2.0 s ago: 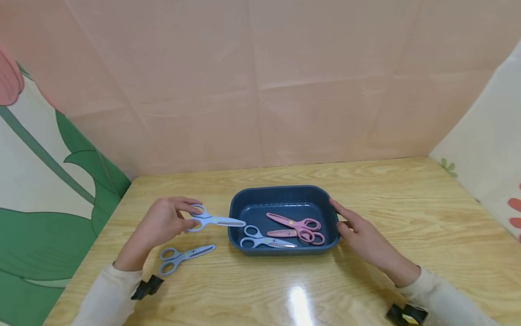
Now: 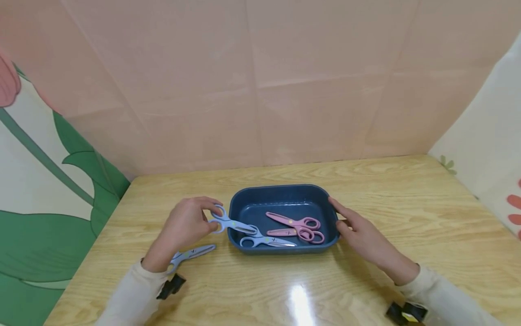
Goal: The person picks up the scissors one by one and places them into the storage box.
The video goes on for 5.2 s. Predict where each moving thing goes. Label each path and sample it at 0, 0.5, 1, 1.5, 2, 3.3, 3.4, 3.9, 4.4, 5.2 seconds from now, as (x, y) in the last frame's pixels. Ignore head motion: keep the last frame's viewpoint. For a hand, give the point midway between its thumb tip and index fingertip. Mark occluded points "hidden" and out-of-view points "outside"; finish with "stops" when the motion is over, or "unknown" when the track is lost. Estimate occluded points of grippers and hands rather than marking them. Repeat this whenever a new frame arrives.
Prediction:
light blue scissors: (230, 224) (236, 223) (239, 223) (241, 224) (239, 220) (253, 221) (253, 221) (257, 222) (262, 220) (264, 219)
left hand: (229, 223) (235, 223) (236, 223) (237, 223) (235, 220) (249, 221) (250, 222) (254, 224) (257, 221) (259, 219)

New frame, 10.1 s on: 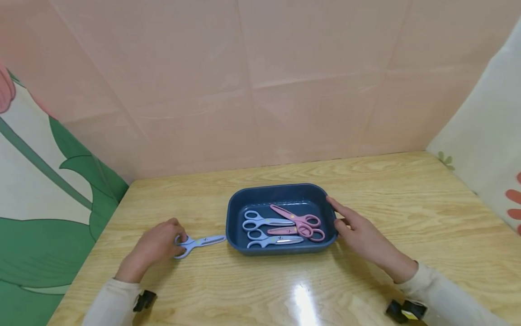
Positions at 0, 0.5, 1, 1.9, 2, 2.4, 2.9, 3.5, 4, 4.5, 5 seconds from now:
light blue scissors: (198, 243) (201, 239) (204, 235) (204, 235) (204, 235) (205, 234) (205, 233) (202, 231) (197, 225) (199, 221) (199, 218)
left hand: (194, 249) (197, 243) (202, 236) (203, 236) (203, 236) (204, 235) (204, 235) (200, 232) (197, 226) (196, 223) (197, 220)

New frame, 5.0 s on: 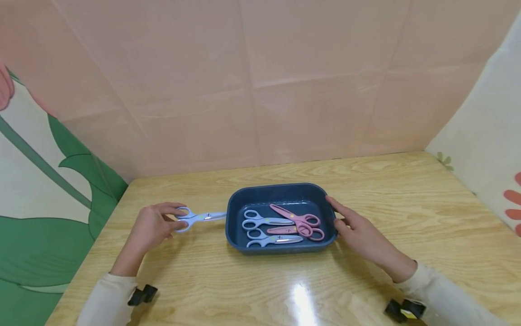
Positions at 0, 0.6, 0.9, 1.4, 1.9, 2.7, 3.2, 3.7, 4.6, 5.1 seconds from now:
light blue scissors: (199, 217) (197, 215) (195, 213) (204, 212) (214, 215) (226, 222) (230, 226) (234, 224) (244, 220) (251, 219)
left hand: (197, 219) (193, 218) (191, 216) (200, 214) (211, 218) (222, 225) (226, 226) (230, 224) (241, 222) (248, 220)

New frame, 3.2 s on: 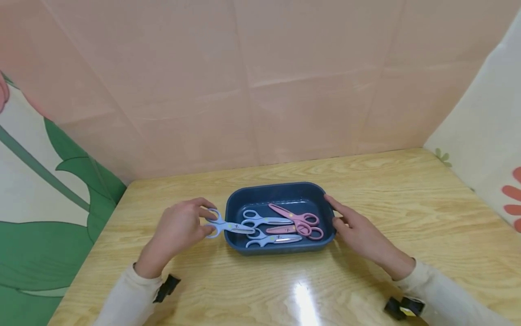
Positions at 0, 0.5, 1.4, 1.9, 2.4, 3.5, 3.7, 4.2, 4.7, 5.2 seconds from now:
light blue scissors: (229, 226) (233, 225) (243, 221) (249, 219) (256, 220) (261, 219) (262, 220) (263, 222) (267, 222) (271, 224)
left hand: (225, 226) (229, 224) (240, 222) (247, 221) (253, 222) (258, 219) (259, 220) (260, 222) (263, 225) (267, 226)

